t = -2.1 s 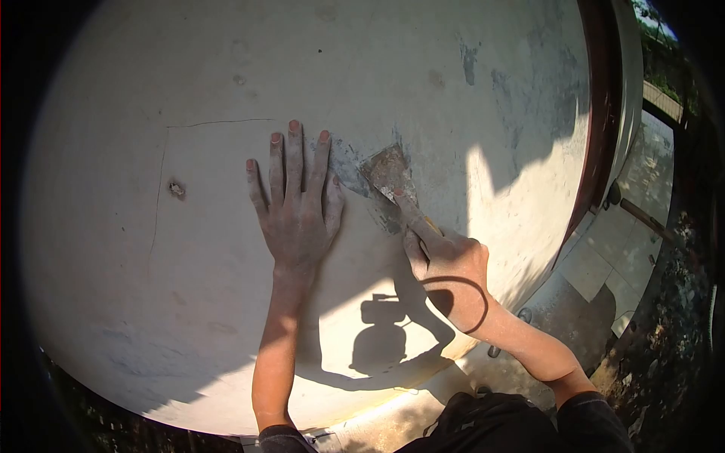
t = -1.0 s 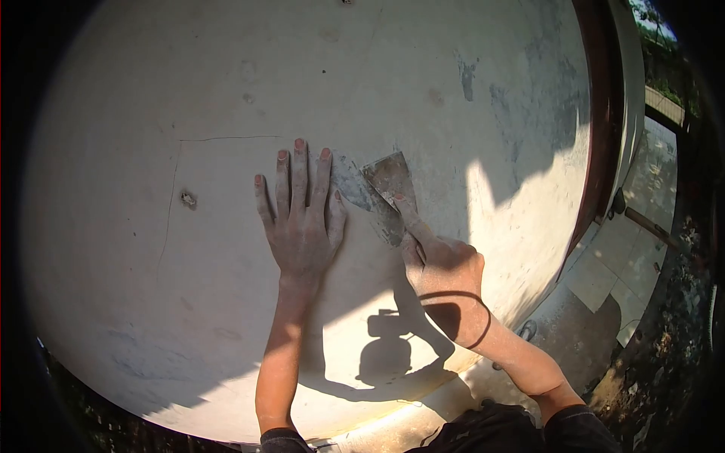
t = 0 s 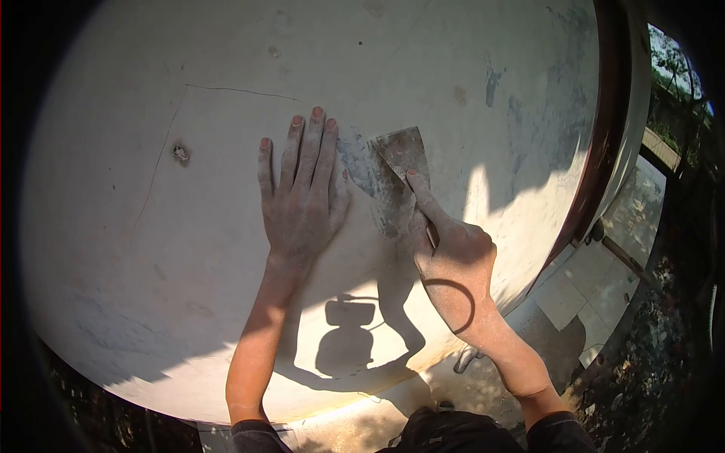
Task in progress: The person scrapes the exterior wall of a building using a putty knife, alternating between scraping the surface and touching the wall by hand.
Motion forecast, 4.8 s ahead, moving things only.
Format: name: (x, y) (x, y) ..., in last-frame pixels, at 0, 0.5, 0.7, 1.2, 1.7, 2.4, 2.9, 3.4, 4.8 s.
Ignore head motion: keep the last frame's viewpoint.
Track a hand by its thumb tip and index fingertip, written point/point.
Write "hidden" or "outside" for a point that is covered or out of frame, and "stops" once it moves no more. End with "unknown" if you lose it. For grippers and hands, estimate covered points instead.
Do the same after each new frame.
metal putty knife: (408, 165) (409, 168) (402, 136) (406, 173) (403, 143) (403, 182) (397, 162) (389, 144) (400, 162)
right hand: (422, 219)/(416, 180) (425, 221)/(417, 184) (418, 195)/(409, 149) (421, 221)/(414, 184) (419, 199)/(410, 156) (417, 233)/(409, 193) (400, 224)/(420, 245) (396, 222)/(415, 245) (399, 218)/(419, 238)

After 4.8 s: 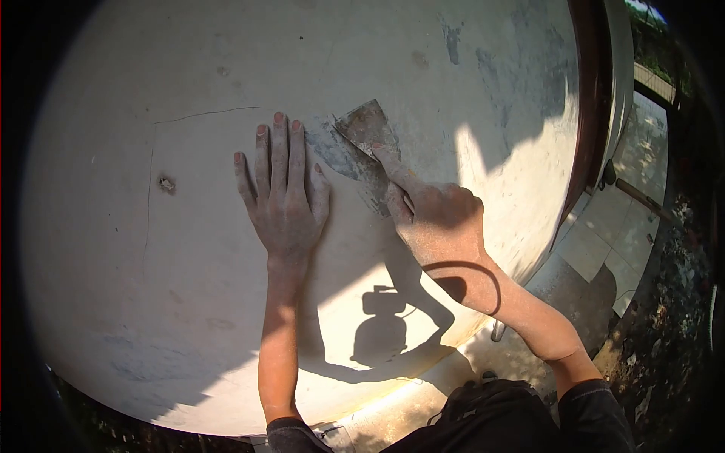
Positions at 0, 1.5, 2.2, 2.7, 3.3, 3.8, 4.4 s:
metal putty knife: (373, 139) (388, 153) (394, 157) (381, 128) (392, 166) (372, 134) (387, 173)
right hand: (384, 195)/(410, 210) (400, 213)/(423, 216) (411, 212)/(432, 224) (396, 183)/(416, 185) (402, 221)/(426, 237) (391, 196)/(414, 209) (403, 218)/(423, 234)

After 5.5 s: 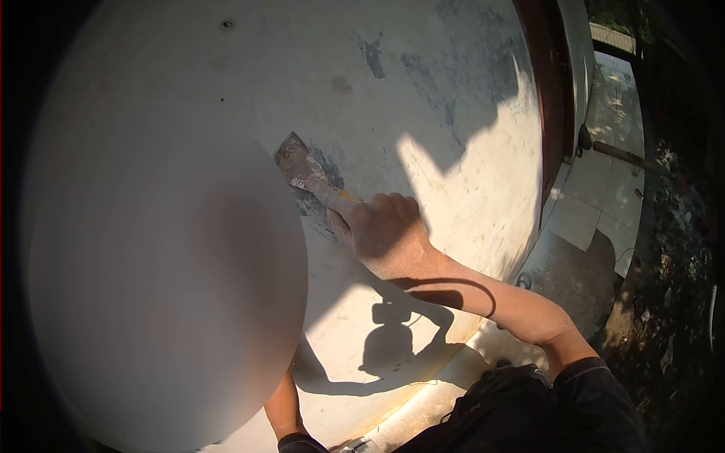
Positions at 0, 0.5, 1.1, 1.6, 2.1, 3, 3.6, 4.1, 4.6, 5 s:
metal putty knife: (301, 170) (342, 212) (379, 240) (399, 260) (368, 219) (390, 238) (392, 243) (392, 247) (390, 248) (391, 264)
left hand: (259, 218)/(246, 180) (259, 219)/(247, 180) (261, 223)/(247, 184) (281, 243)/(266, 209) (316, 258)/(284, 231) (336, 253)/(301, 236) stops
right hand: (344, 226)/(359, 221) (368, 262)/(388, 264) (398, 281)/(406, 282) (418, 298)/(410, 283) (393, 275)/(397, 274) (405, 274)/(397, 252) (401, 282)/(396, 265) (405, 287)/(395, 262) (404, 287)/(394, 260) (403, 297)/(398, 274)

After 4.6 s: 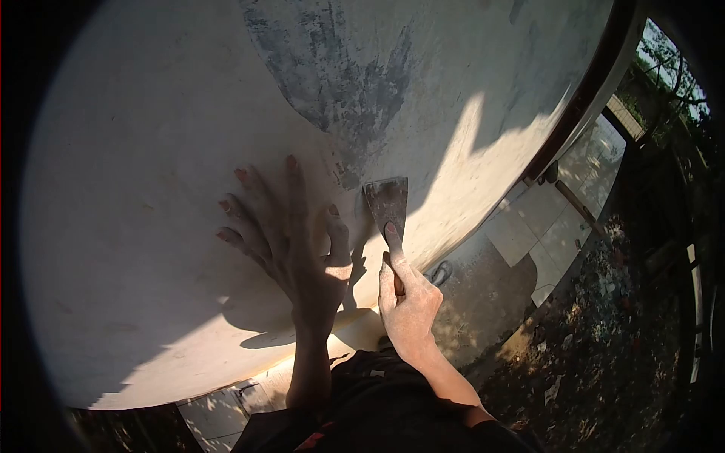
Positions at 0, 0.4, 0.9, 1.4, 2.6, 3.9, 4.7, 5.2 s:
metal putty knife: (390, 215) (380, 234) (377, 234) (381, 229) (449, 110) (403, 159) (393, 189) (388, 164)
right hand: (388, 269)/(393, 235) (381, 280)/(386, 251) (377, 279)/(381, 253) (385, 277)/(387, 249) (449, 180)/(451, 141) (429, 217)/(403, 202) (447, 207)/(473, 141) (434, 206)/(456, 148)

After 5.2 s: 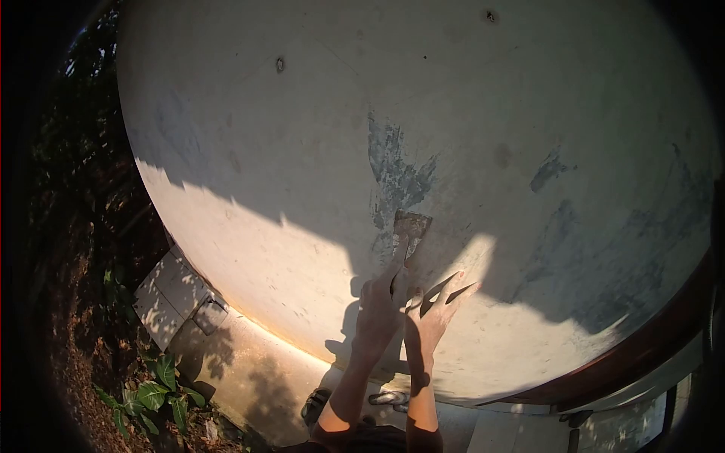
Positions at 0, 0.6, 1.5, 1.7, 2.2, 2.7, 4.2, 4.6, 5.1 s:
metal putty knife: (408, 236) (393, 242) (390, 225) (399, 206) (394, 233) (402, 211) (390, 273) (405, 262) (378, 268)
left hand: (411, 288)/(398, 265) (395, 277)/(387, 248) (385, 274)/(382, 232) (387, 257)/(390, 215) (398, 276)/(388, 236) (399, 260)/(395, 221) (384, 294)/(388, 273) (387, 286)/(395, 262) (371, 283)/(382, 286)
right hand: (419, 293)/(463, 272) (417, 290)/(456, 271) (408, 281)/(424, 268) (406, 278)/(424, 263) (414, 275)/(441, 247) (412, 282)/(435, 254) (423, 279)/(444, 246) (421, 282)/(446, 254) (419, 284)/(446, 256)

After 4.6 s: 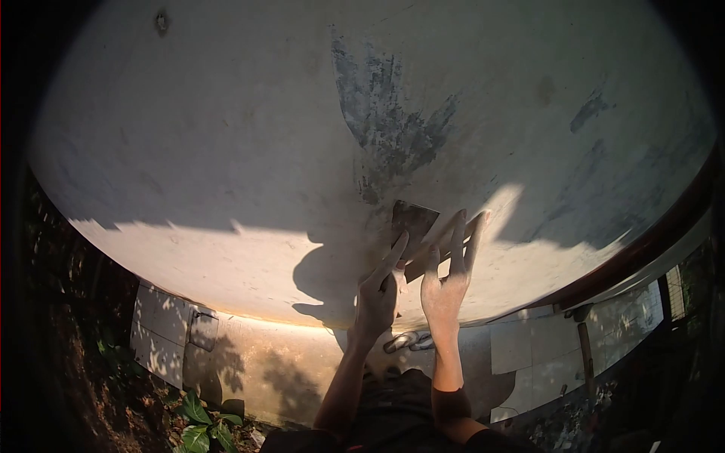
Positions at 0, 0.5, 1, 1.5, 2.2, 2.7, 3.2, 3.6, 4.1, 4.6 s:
metal putty knife: (409, 231) (376, 245) (395, 254) (404, 243) (406, 214) (404, 221) (401, 213) (400, 221) (397, 210) (391, 219)
left hand: (396, 266)/(397, 235) (374, 267)/(388, 266) (401, 262)/(410, 262) (406, 270)/(416, 273) (412, 242)/(429, 246) (409, 245)/(427, 248) (412, 249)/(431, 247) (409, 249)/(428, 248) (404, 234)/(425, 242) (398, 238)/(416, 249)
right hand: (438, 253)/(460, 211) (436, 254)/(461, 214) (437, 255)/(461, 215) (466, 260)/(478, 222) (457, 256)/(471, 216) (446, 239)/(462, 199) (451, 236)/(465, 194) (447, 239)/(465, 197) (438, 246)/(448, 206) (447, 235)/(463, 193)

